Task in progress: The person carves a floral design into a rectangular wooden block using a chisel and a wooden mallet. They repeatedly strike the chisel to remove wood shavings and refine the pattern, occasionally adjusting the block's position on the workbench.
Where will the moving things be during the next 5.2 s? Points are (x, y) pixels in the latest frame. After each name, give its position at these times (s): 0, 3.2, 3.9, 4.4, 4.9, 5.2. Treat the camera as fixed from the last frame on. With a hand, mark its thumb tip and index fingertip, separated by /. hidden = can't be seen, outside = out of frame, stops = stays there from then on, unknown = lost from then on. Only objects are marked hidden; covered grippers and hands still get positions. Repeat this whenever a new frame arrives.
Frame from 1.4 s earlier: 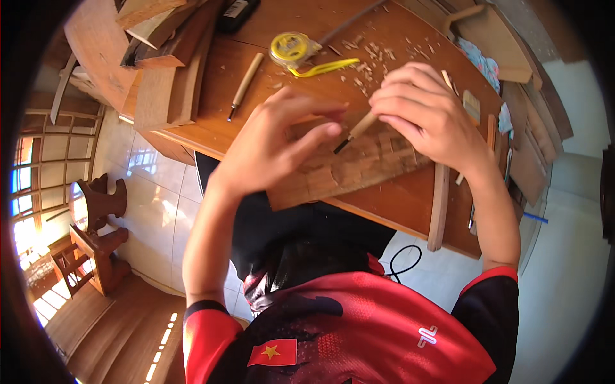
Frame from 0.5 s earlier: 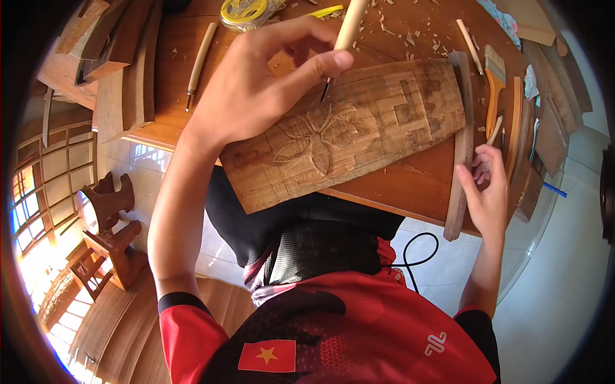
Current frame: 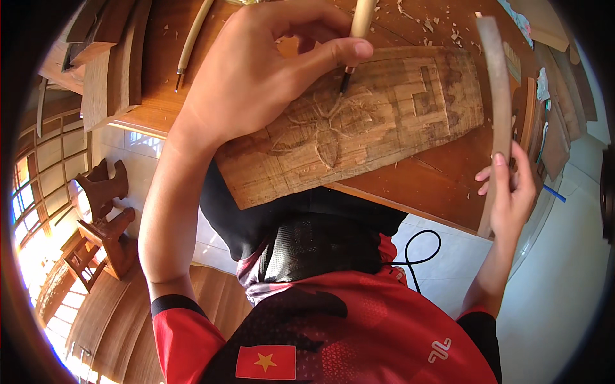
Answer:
wood-handled chisel with flat dark blade: (359, 34) (347, 41) (349, 41) (355, 41) (355, 42) (364, 43)
long wooden mallet stick: (502, 120) hidden hidden (496, 67) (498, 62) (487, 70)
left hand: (362, 50)/(348, 37) (363, 48)/(344, 38) (364, 50)/(346, 44) (362, 59)/(346, 45) (368, 59)/(352, 48) (363, 61)/(352, 48)

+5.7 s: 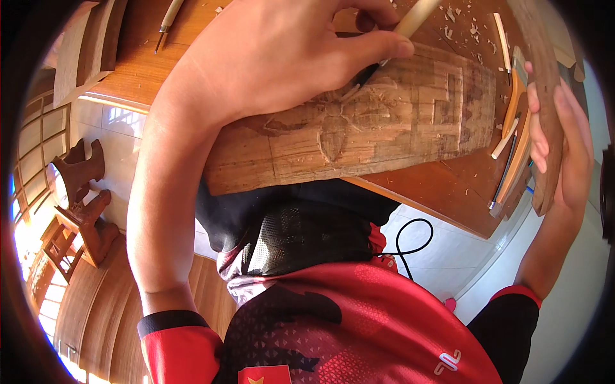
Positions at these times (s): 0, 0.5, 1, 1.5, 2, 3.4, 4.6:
wood-handled chisel with flat dark blade: (404, 32) (412, 45) (425, 39) (418, 37) (412, 39) (412, 46) (405, 46)
long wooden mallet stick: (546, 91) (523, 98) (534, 115) (493, 94) (532, 104) (523, 91) (523, 100)
carved rectangular wooden block: (354, 120) (345, 131) (354, 127) (347, 118) stops
left hand: (417, 56)/(394, 39) (417, 75)/(401, 55) (421, 74)/(396, 57) (409, 52)/(388, 38) (413, 54)/(391, 38) (425, 65)/(400, 40) (409, 64)/(401, 34)
right hand: (549, 88)/(517, 68) (542, 107)/(511, 87) (523, 154)/(499, 109) (511, 105)/(475, 76) (545, 100)/(510, 75) (542, 97)/(511, 77) (534, 91)/(502, 72)

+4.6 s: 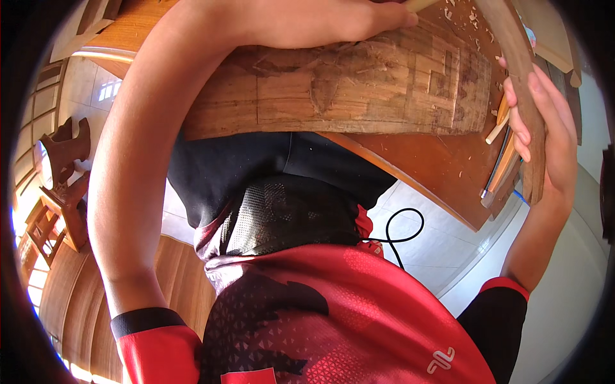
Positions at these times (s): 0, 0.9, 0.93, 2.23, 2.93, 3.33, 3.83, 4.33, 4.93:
wood-handled chisel with flat dark blade: (413, 8) (413, 8) (414, 7) (422, 29) outside (413, 0) stops
long wooden mallet stick: (524, 82) (527, 92) (511, 93) (520, 105) (507, 77) (513, 76) (532, 79) (534, 85) (532, 89)
carved rectangular wooden block: (346, 84) (346, 84) (346, 84) (332, 95) (353, 66) (347, 72) stops
left hand: (418, 20)/outside (402, 20)/(390, 2) (403, 21)/(392, 3) (408, 37)/(390, 26) (409, 10)/(393, 1) (409, 10)/outside (409, 11)/outside (401, 11)/outside (402, 15)/outside
right hand: (535, 72)/(503, 55) (535, 100)/(503, 80) (530, 103)/(498, 84) (524, 132)/(493, 107) (518, 92)/(485, 59) (533, 70)/(496, 54) (542, 73)/(510, 59) (538, 80)/(505, 68) (527, 86)/(497, 76)

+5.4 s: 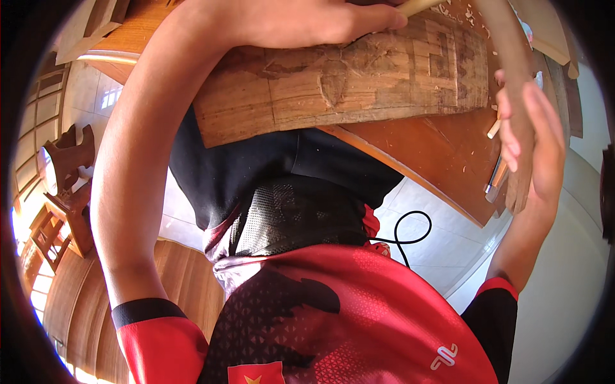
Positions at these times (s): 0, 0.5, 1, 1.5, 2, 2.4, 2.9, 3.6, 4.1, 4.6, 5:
wood-handled chisel with flat dark blade: (408, 10) (406, 9) outside outside outside hidden hidden outside outside outside outside
long wooden mallet stick: (518, 86) (508, 87) (505, 42) outside outside outside outside (522, 36) (494, 33) (501, 43) (497, 42)
left hand: (397, 21)/(384, 5) (392, 19)/(383, 4) (390, 6)/outside outside unknown
right hand: (525, 82)/(496, 69) (528, 78)/(495, 69) (494, 85)/(477, 60) (359, 68)/(394, 31) (360, 74)/(399, 25) (369, 49)/(384, 5) (345, 40)/outside (495, 50)/(502, 34) (467, 53)/(473, 37) (478, 77)/(481, 49) (471, 81)/(481, 56)

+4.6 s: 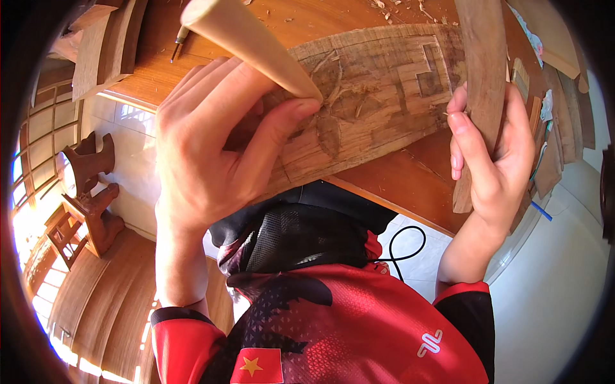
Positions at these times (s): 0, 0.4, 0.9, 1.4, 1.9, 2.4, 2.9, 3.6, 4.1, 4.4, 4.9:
wood-handled chisel with flat dark blade: (267, 58) (238, 37) (253, 4) (246, 12) stops
long wooden mallet stick: (485, 72) (482, 70) (488, 64) (540, 171) (519, 137) (500, 49) (499, 42) (514, 49) (522, 56) (454, 26) (484, 42)
wood-handled chisel with narrow tip: (502, 53) (502, 53) (502, 53) (502, 53) (502, 53) (502, 53) (498, 46) (507, 52) (497, 43) (358, 122) (209, 49)
left hand: (277, 96)/(288, 89) (251, 68)/(260, 61) (220, 23)/(204, 25) (250, 87)/(293, 66) (284, 109)/(300, 97) (294, 93)/(290, 88) (294, 89)/(286, 82) (298, 89)/(290, 78) (306, 104)/(293, 88) (383, 133)/(374, 98) (278, 75)/(259, 53)
right hand: (458, 113)/(465, 81) (451, 117)/(465, 87) (465, 127)/(479, 112) (523, 177)/(526, 181) (504, 150)/(513, 153) (490, 65)/(508, 64) (489, 67)/(504, 61) (501, 72)/(517, 70) (499, 85)/(505, 68) (425, 149)/(432, 74) (453, 57)/(444, 45)

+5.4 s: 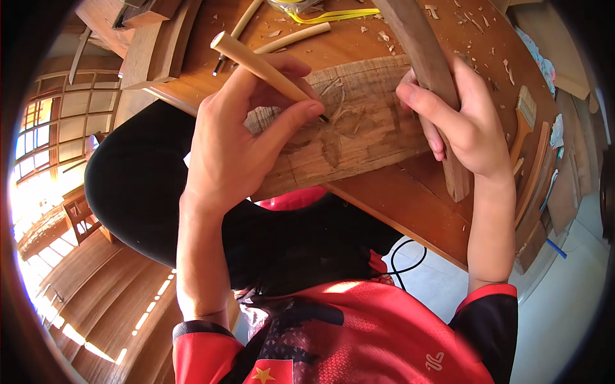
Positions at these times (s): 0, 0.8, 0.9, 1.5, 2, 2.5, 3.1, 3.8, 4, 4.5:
long wooden mallet stick: (432, 77) (453, 88) (459, 91) (464, 103) (465, 111) (462, 115) (447, 123) (447, 124) (457, 127) (484, 136)
wood-handled chisel with narrow tip: (271, 75) (314, 104) (304, 103) (308, 105) (321, 110) (315, 100) (329, 110) (320, 109) (331, 119) (333, 123)
left hand: (306, 107)/(298, 68) (328, 120)/(317, 102) (326, 122)/(315, 104) (329, 122)/(315, 98) (334, 122)/(323, 95) (330, 118)/(319, 89) (335, 118)/(324, 94) (329, 120)/(317, 99) (332, 123)/(325, 105) (333, 123)/(322, 112)
right hand: (407, 88)/(407, 78) (426, 104)/(414, 66) (431, 106)/(419, 62) (438, 127)/(427, 65) (436, 143)/(433, 81) (437, 156)/(444, 98) (424, 170)/(441, 115) (423, 170)/(441, 116) (429, 170)/(446, 112) (449, 179)/(470, 126)

